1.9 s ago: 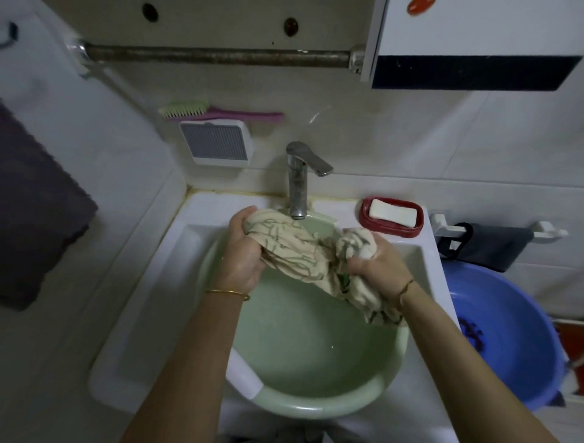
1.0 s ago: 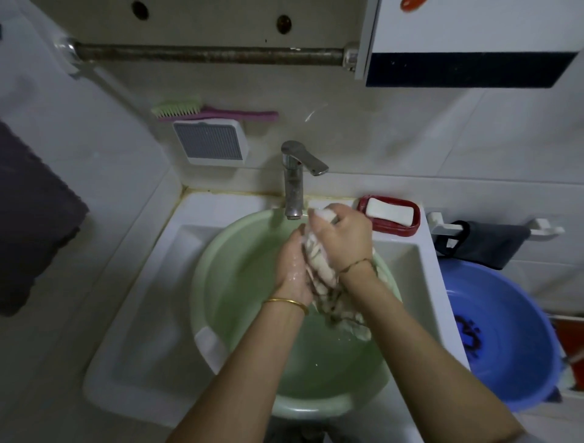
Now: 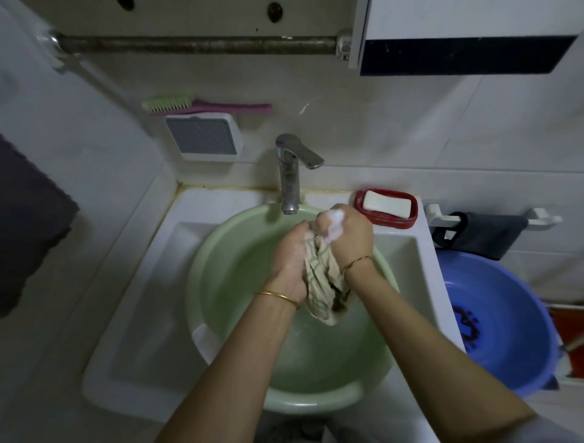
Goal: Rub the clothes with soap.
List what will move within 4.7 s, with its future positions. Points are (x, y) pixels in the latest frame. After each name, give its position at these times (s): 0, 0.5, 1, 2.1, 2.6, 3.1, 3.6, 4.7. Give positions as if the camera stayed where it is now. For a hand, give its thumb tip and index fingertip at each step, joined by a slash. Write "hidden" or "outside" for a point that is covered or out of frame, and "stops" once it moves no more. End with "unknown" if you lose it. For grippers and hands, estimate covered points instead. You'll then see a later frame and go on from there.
cream patterned garment: (322, 273) (311, 264) (315, 250) (314, 275) (323, 276) (308, 262) (297, 240) (294, 256)
left hand: (320, 223)/(342, 234) (288, 217)/(289, 205) (291, 230)/(298, 210) (303, 223)/(317, 229) (321, 208)/(332, 226) (307, 231)/(312, 220) (296, 202)/(316, 203) (291, 229)/(312, 231)
right hand: (318, 220)/(323, 225) (315, 249)/(312, 252) (343, 208)/(353, 215) (300, 220)/(306, 234) (318, 205)/(327, 226) (342, 251)/(334, 221) (329, 246)/(297, 252) (282, 230)/(286, 214)

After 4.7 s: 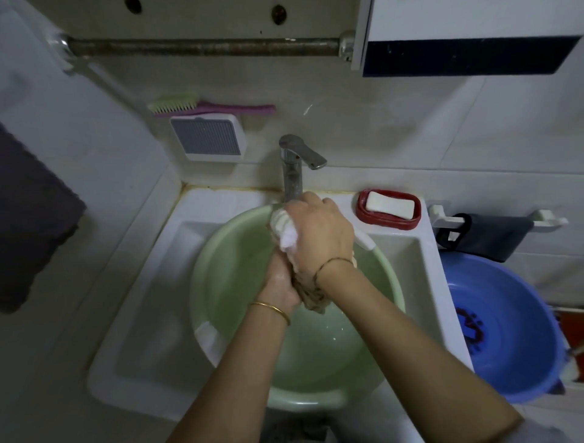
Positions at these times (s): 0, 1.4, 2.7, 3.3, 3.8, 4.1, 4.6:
cream patterned garment: (297, 256) (305, 266) (319, 277) (329, 264) (312, 284) (306, 291) (323, 282)
left hand: (293, 229)/(314, 230) (294, 233)/(303, 233) (301, 192)/(317, 214) (311, 256)/(316, 257) (304, 228)/(319, 236) (298, 231)/(318, 240) (317, 231)/(332, 243)
right hand: (285, 229)/(289, 214) (300, 268)/(308, 252) (314, 241)/(310, 216) (354, 207)/(357, 212) (297, 220)/(308, 236) (290, 230)/(298, 249) (311, 220)/(326, 241)

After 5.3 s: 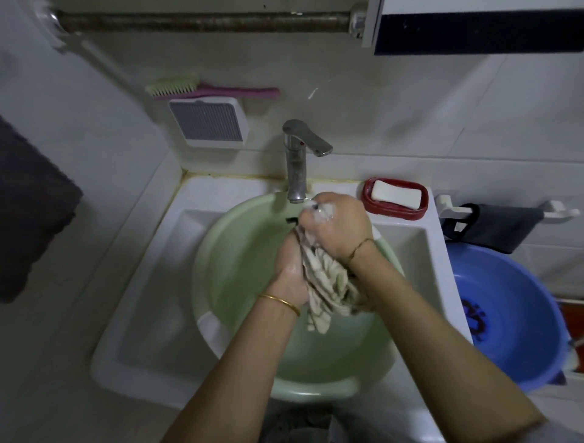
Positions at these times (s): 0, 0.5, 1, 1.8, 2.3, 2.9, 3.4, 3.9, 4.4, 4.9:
cream patterned garment: (326, 276) (316, 283) (314, 269) (304, 290) (299, 299) (298, 289) (302, 279) (296, 295) (299, 282) (287, 301)
left hand: (312, 221)/(335, 225) (303, 225)/(329, 235) (261, 227)/(258, 241) (284, 267)/(287, 267) (293, 283)/(288, 263) (280, 262)/(280, 252) (307, 273)/(302, 260) (282, 261)/(287, 248) (294, 244)/(293, 233) (288, 249)/(293, 246)
right hand: (301, 212)/(312, 224) (305, 234)/(322, 250) (356, 237)/(356, 253) (317, 266)/(321, 268) (300, 283)/(305, 257) (297, 258)/(314, 257) (351, 258)/(331, 250) (323, 279)/(331, 258) (312, 252)/(326, 240) (312, 270)/(310, 266)

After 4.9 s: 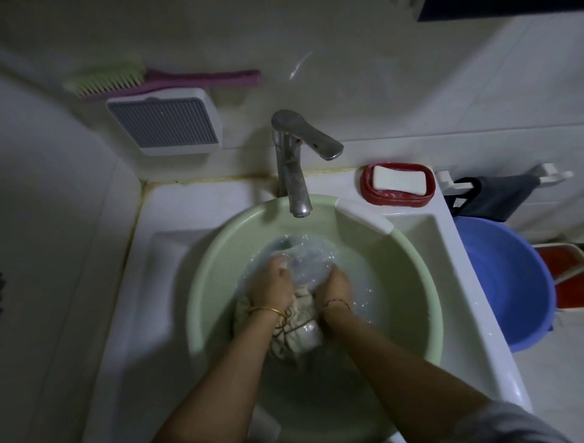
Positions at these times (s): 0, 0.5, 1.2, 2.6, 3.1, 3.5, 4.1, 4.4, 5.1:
cream patterned garment: (297, 318) (305, 318) (293, 325) (299, 318) (309, 305) (330, 296) (327, 246) (322, 308) (302, 312)
left hand: (288, 260)/(291, 253) (308, 267)/(321, 269) (286, 281)/(289, 261) (295, 295)/(274, 261) (274, 273)/(286, 259) (293, 255)/(303, 195) (264, 274)/(292, 270) (265, 271)/(256, 280) (295, 287)/(291, 282)
right hand: (318, 279)/(315, 274) (310, 244)/(311, 260) (324, 286)/(331, 274) (333, 281)/(341, 273) (354, 278)/(345, 239) (330, 231)/(321, 222) (420, 104)/(384, 129) (346, 260)/(348, 254) (331, 282)/(327, 263)

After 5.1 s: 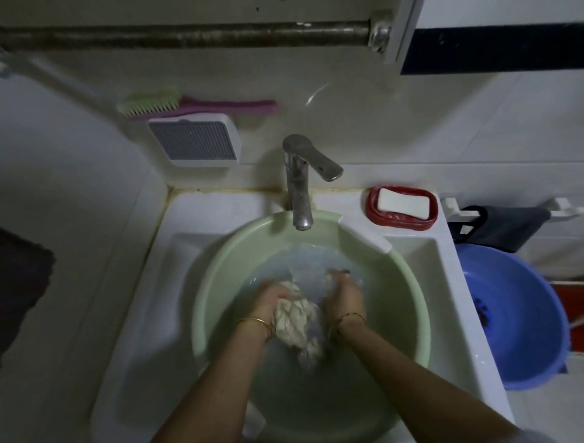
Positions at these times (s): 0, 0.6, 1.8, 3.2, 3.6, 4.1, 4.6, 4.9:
cream patterned garment: (301, 320) (305, 311) (300, 330) (298, 333) (307, 333) (307, 340) (295, 341) (303, 332)
left hand: (296, 295)/(294, 290) (295, 277)/(293, 288) (302, 292)/(301, 280) (291, 263)/(295, 275) (305, 278)/(313, 291) (291, 309)/(288, 284) (291, 262)/(304, 264) (299, 273)/(302, 287)
right hand: (331, 294)/(329, 275) (324, 267)/(331, 266) (318, 294)/(321, 284) (285, 297)/(289, 297) (312, 260)/(311, 277) (312, 315)/(309, 283) (271, 287)/(287, 293) (314, 262)/(321, 276)

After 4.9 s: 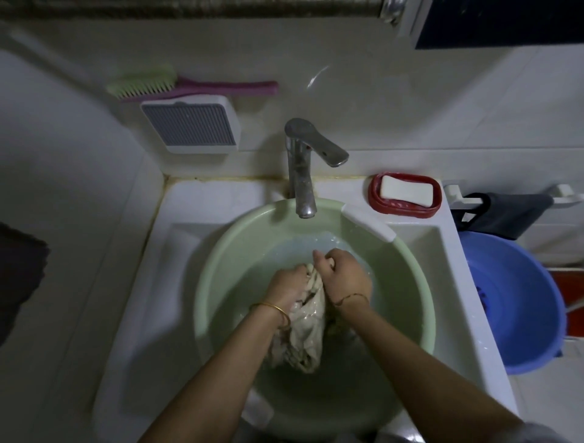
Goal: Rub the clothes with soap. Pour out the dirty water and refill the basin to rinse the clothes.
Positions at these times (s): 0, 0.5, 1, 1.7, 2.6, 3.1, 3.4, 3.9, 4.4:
cream patterned garment: (306, 322) (306, 316) (307, 325) (332, 301) (320, 265) (317, 287) (345, 284) (365, 297) (410, 307)
light green plastic basin: (314, 319) (314, 319) (314, 319) (314, 319) (314, 319) (314, 319) (321, 326) (365, 342) (417, 364)
left hand: (302, 263)/(305, 277) (314, 308)/(298, 265) (308, 331)/(315, 292) (327, 332)/(293, 245) (286, 242)/(266, 228) (318, 238)/(338, 216) (341, 234)/(360, 212) (362, 249)/(378, 229) (395, 251)/(431, 234)
right hand: (317, 251)/(323, 265) (317, 309)/(325, 272) (312, 299)/(318, 270) (350, 233)/(356, 231) (383, 259)/(376, 244) (413, 303)/(417, 275) (422, 298)/(429, 261) (449, 268)/(464, 228) (482, 252)/(495, 216)

